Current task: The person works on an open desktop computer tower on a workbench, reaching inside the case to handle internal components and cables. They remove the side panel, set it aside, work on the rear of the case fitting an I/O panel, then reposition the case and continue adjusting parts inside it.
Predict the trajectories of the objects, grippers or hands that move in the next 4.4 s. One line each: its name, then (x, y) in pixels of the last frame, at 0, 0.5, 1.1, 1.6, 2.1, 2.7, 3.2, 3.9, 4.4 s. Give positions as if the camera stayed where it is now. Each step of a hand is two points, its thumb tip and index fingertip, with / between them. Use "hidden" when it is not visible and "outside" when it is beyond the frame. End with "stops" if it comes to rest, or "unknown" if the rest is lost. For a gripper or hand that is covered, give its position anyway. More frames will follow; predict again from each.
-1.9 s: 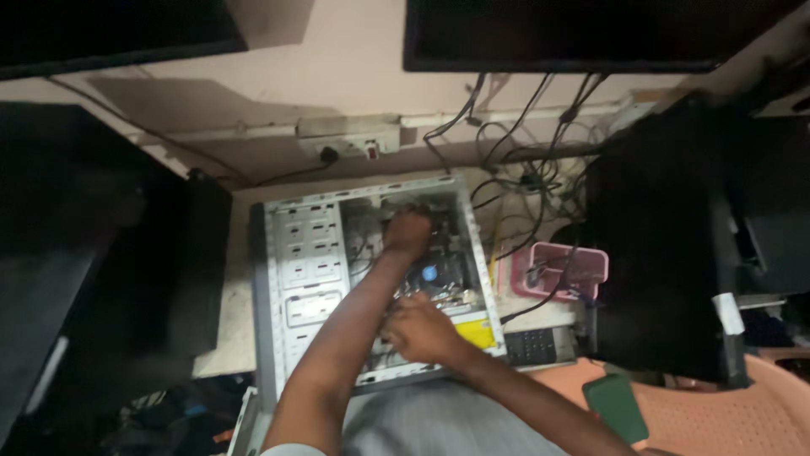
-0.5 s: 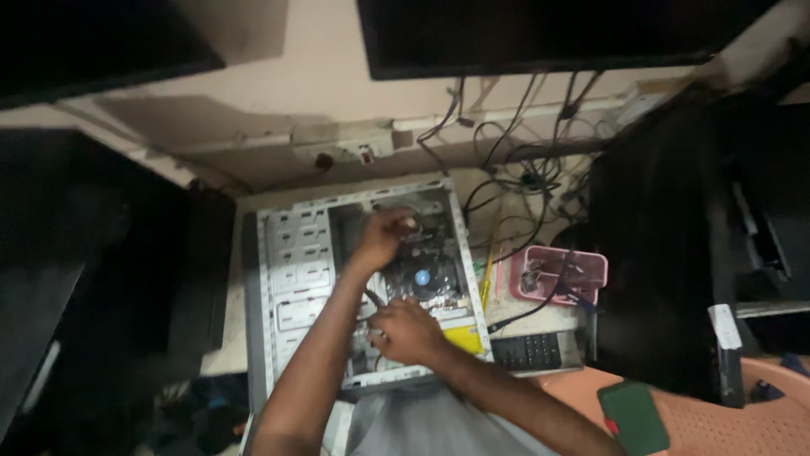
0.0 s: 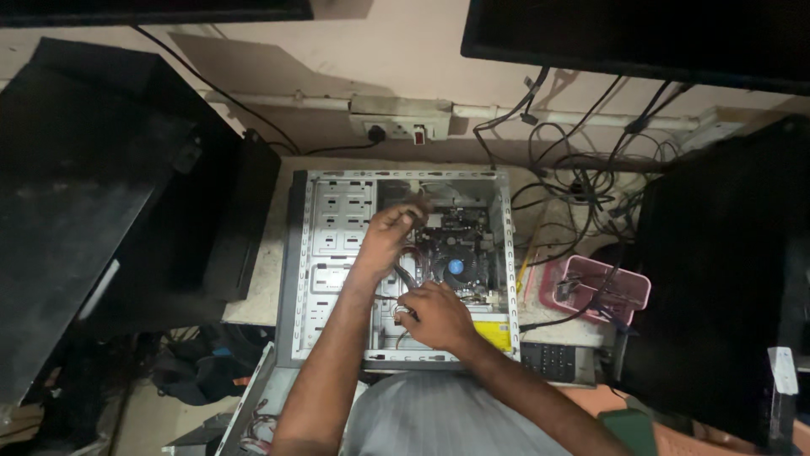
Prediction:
left hand: (411, 217)/(420, 219) (414, 221)/(422, 222) (409, 216)/(420, 214) (442, 248)/(443, 242) (457, 220)/(458, 217) (471, 215)/(470, 214) (469, 214)/(469, 215) (464, 221)/(462, 220) (464, 225)/(464, 220)

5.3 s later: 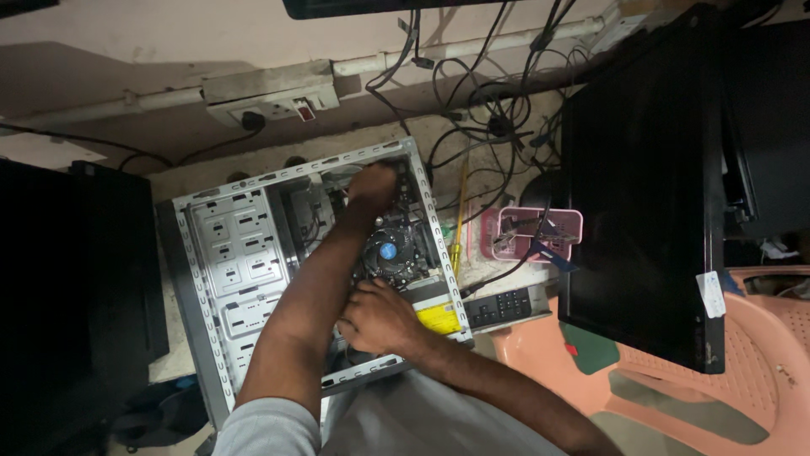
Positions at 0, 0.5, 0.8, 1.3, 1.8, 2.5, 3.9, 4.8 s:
grey internal cable: hidden hidden hidden hidden hidden hidden (342, 169) (359, 162)
right hand: (344, 326)/(346, 316) (340, 324)/(342, 314) (342, 327)/(349, 319) (340, 325)/(342, 316) (339, 325)/(346, 319) (339, 326)/(344, 320) (401, 332)/(417, 319) (408, 351)/(427, 333)

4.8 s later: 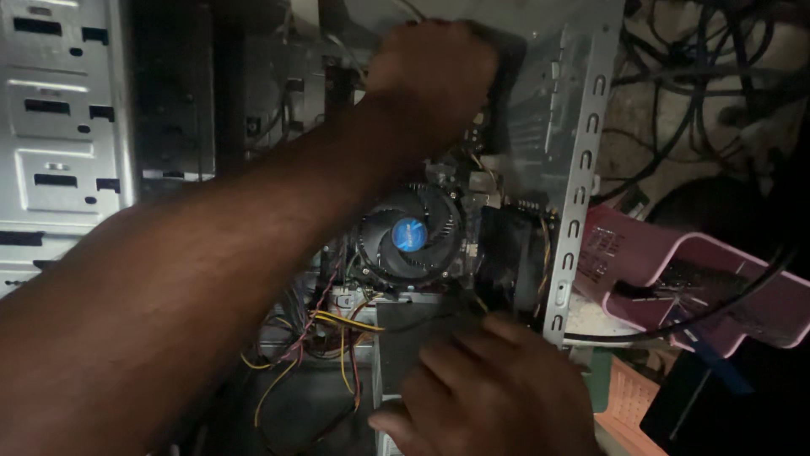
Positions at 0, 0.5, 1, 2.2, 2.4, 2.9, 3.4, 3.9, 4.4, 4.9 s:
grey internal cable: (405, 15) (398, 9) outside (423, 87) (423, 92) (427, 95) (420, 83) (419, 82) (415, 94) (411, 105)
left hand: (463, 89)/(459, 79) (454, 88)/(454, 88) (460, 94)/(464, 83) (347, 99)/(357, 72) (351, 78)/(359, 67) (358, 93)/(363, 76) (385, 106)/(379, 98) (384, 135)/(386, 111) (386, 97)/(359, 70) (384, 60)/(388, 53)
right hand: (390, 423)/(437, 398) (380, 363)/(419, 357) (387, 342)/(424, 339) (466, 50)/(463, 35) (469, 46)/(464, 31) (449, 68)/(450, 58) (427, 104)/(410, 116) (430, 103)/(415, 122) (424, 101)/(415, 92) (405, 55)/(401, 68)

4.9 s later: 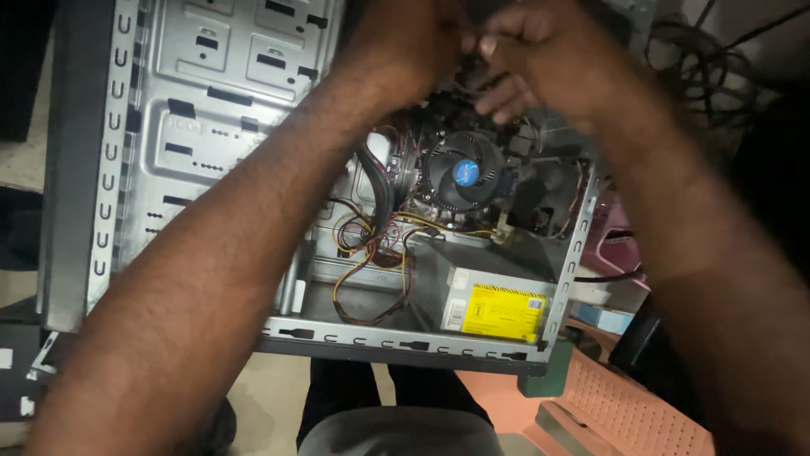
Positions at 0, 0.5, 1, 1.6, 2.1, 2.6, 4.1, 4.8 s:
grey internal cable: (471, 83) (464, 91) (455, 86) (469, 88) (475, 106) (469, 107) (473, 102) (476, 105)
left hand: (464, 43)/(464, 39) (422, 71)/(432, 49) (407, 95)/(398, 77) (424, 127)/(417, 80) (403, 150)/(407, 96) (418, 139)/(403, 118) (430, 182)/(436, 178) (428, 185)/(434, 177)
right hand: (486, 40)/(475, 51) (501, 73)/(496, 71) (498, 86)/(492, 76) (520, 102)/(511, 82) (497, 138)/(491, 120) (497, 114)/(493, 93) (508, 76)/(495, 69) (508, 72)/(498, 70)

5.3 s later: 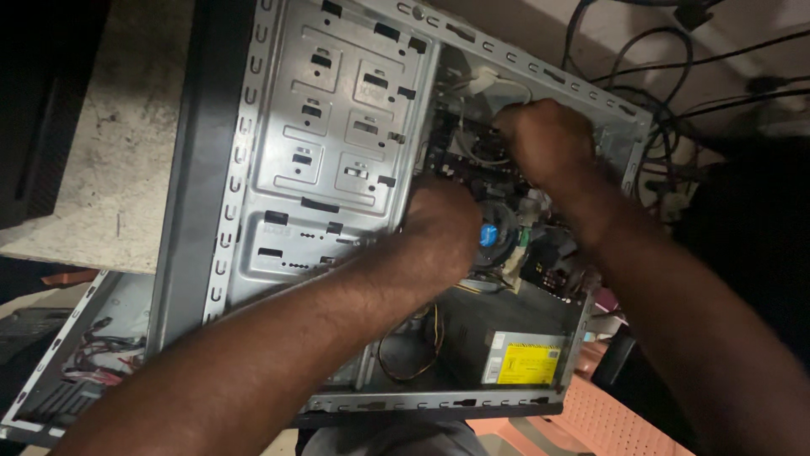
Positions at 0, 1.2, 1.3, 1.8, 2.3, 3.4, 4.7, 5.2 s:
multicoloured power cable bundle: hidden hidden hidden (408, 276) (407, 272) (408, 219) (380, 230) (383, 234)
left hand: (446, 241)/(447, 224) (453, 227)/(453, 220) (452, 222)/(452, 217) (427, 218)/(427, 215) (417, 225)/(416, 219) (413, 279)/(415, 268) (434, 311)/(431, 294) (436, 313)/(439, 293)
right hand: (511, 136)/(503, 133) (564, 183)/(544, 154) (606, 312)/(587, 278) (671, 438)/(686, 421) (687, 435)/(707, 426) (488, 338)/(492, 320) (478, 306)/(480, 274) (493, 260)/(489, 223)

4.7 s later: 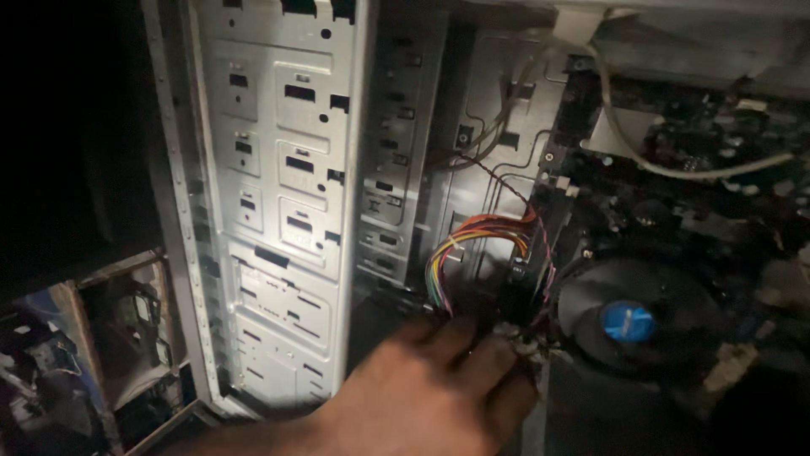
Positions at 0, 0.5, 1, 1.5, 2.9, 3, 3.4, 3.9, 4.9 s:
open desktop computer tower: (462, 260) (462, 260) (462, 260) (462, 260) (512, 225) (526, 223) (474, 223) (393, 293) outside
multicoloured power cable bundle: (440, 269) (444, 276) (455, 256) (536, 339) (463, 349) (463, 349) (463, 349) hidden hidden
left hand: (494, 416)/(507, 383) (515, 413)/(527, 385) (526, 386)/(580, 290) outside/(702, 417) (260, 383)/(205, 335) (264, 364)/(214, 304) (203, 327)/(201, 296) (84, 285)/(90, 271) outside
right hand: (589, 445)/(602, 395) (629, 388)/(622, 317) (621, 352)/(617, 284) (630, 342)/(627, 274) outside/(432, 417) (418, 452)/(445, 414) outside outside unknown

